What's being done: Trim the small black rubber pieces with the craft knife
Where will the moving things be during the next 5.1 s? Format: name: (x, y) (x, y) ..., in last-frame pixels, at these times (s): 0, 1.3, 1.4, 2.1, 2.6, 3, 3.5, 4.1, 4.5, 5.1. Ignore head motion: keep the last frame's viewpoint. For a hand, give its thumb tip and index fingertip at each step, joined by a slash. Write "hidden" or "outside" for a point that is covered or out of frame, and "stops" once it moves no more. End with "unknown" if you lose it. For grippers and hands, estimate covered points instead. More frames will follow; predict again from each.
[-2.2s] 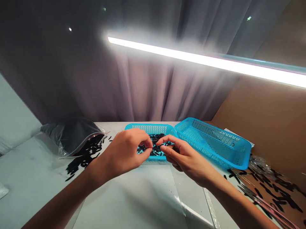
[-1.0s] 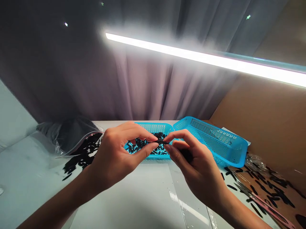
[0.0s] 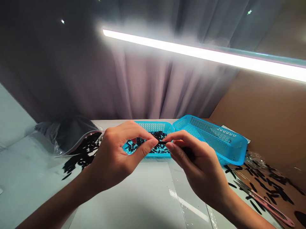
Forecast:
handful of black rubber pieces: (189, 153) (171, 152) (170, 152) (171, 156) (179, 149) (185, 152) (190, 154) (189, 153) (189, 153) (186, 150)
small black rubber piece: hidden hidden hidden (160, 148) (160, 141) (163, 141) (163, 141) (163, 142) (163, 143) hidden
left hand: (153, 139)/(155, 149) (147, 130)/(150, 129) (160, 145)/(162, 144) (157, 147)/(157, 151) (154, 137)/(154, 145) (156, 140)/(159, 140) (156, 140)/(159, 141) (155, 139)/(157, 147) (154, 139)/(154, 149) (151, 136)/(150, 148)
right hand: (165, 141)/(162, 148) (162, 133)/(159, 140) (160, 132)/(159, 145) (158, 137)/(159, 149) (159, 141)/(159, 142) (164, 142)/(163, 143) (167, 143)/(168, 144) (167, 139)/(167, 148) (166, 139)/(166, 151) (166, 137)/(165, 148)

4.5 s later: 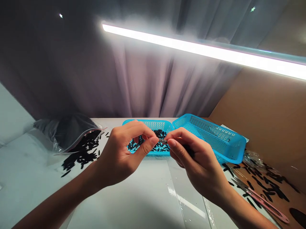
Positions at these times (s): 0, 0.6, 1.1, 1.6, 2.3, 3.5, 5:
handful of black rubber pieces: (189, 151) (186, 148) (169, 158) (169, 156) (182, 150) (187, 152) (189, 152)
left hand: (154, 136)/(153, 147) (151, 133)/(150, 146) (165, 158)/(168, 157) (159, 142)/(160, 146) (160, 136)/(156, 136) (160, 138)/(156, 139) (158, 137)/(159, 139)
right hand: (166, 137)/(166, 149) (166, 135)/(164, 146) (151, 160)/(152, 147) (149, 151)/(151, 150) (161, 140)/(160, 144) (168, 140)/(167, 140) (169, 139)/(165, 143)

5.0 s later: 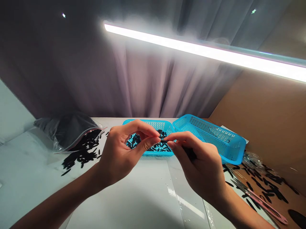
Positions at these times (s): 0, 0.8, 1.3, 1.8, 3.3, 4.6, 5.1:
handful of black rubber pieces: (189, 153) (174, 159) (165, 163) (174, 145) (190, 147) (193, 149) (192, 149)
small black rubber piece: hidden hidden hidden (158, 140) (164, 138) (169, 151) (168, 151)
left hand: (159, 137)/(159, 139) (156, 133)/(157, 131) (163, 163)/(159, 160) (154, 138)/(155, 142) (158, 138)/(158, 141) (164, 153)/(165, 157) (164, 153)/(163, 158)
right hand: (170, 139)/(165, 143) (164, 132)/(164, 144) (157, 140)/(158, 155) (157, 136)/(158, 144) (167, 134)/(167, 144) (168, 139)/(164, 150) (168, 141)/(164, 151)

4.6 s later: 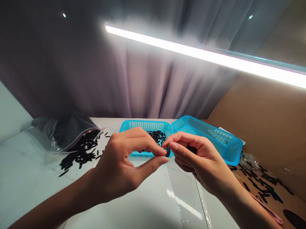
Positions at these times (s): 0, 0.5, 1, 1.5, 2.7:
small black rubber piece: (168, 151) (168, 152) (169, 154) (169, 156) (171, 165)
left hand: (163, 154)/(164, 157) (163, 154)/(163, 159) (167, 159)/(164, 162) (163, 158)/(167, 165) (158, 171)/(168, 175)
right hand: (167, 140)/(163, 150) (168, 142)/(163, 151) (168, 143)/(166, 153) (168, 145)/(168, 152) (168, 153)/(165, 160)

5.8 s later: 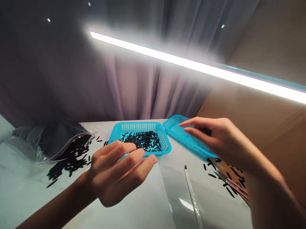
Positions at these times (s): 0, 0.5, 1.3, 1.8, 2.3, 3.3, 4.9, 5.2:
handful of black rubber pieces: (206, 131) (154, 158) (170, 148) (174, 148) (177, 149) (179, 149) (152, 157) (151, 164)
small black rubber piece: hidden hidden (146, 141) (148, 144) (149, 147) (149, 149) hidden hidden
left hand: (145, 157)/(151, 159) (148, 157)/(154, 164) (141, 142)/(144, 144) (144, 144)/(144, 144) (147, 150)/(143, 148) (146, 149)/(145, 151) (141, 139)/(141, 142) (140, 175)/(140, 177)
right hand: (185, 127)/(182, 130) (147, 163)/(137, 148) (144, 143)/(146, 146) (148, 143)/(148, 148) (150, 147)/(149, 151) (153, 147)/(150, 151) (135, 161)/(137, 163) (131, 181)/(133, 180)

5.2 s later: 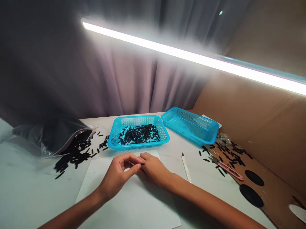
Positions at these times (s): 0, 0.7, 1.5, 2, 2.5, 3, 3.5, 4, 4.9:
white craft knife: (186, 170) (186, 170) (186, 170) (186, 170) (177, 180) (170, 218) (170, 216) (173, 211) outside
handful of black rubber pieces: (151, 153) (148, 167) stops
small black rubber piece: hidden (133, 169) (134, 171) (136, 173) (140, 183) (139, 181) (141, 184) (141, 185) (142, 190)
left hand: (141, 162)/(142, 164) (132, 169)/(131, 170) (134, 171)/(135, 169) (135, 174)/(135, 173) (138, 185)/(139, 185) (140, 183)/(136, 185) (141, 186)/(137, 189) (141, 187)/(138, 189) (142, 192)/(136, 196)
right hand: (133, 170)/(135, 168) (158, 149)/(154, 154) (180, 128)/(180, 124) (229, 144)/(232, 150) (182, 162)/(181, 167) (145, 197)/(146, 199) (150, 194)/(146, 193) (145, 194)/(149, 196) (148, 197)/(146, 205)

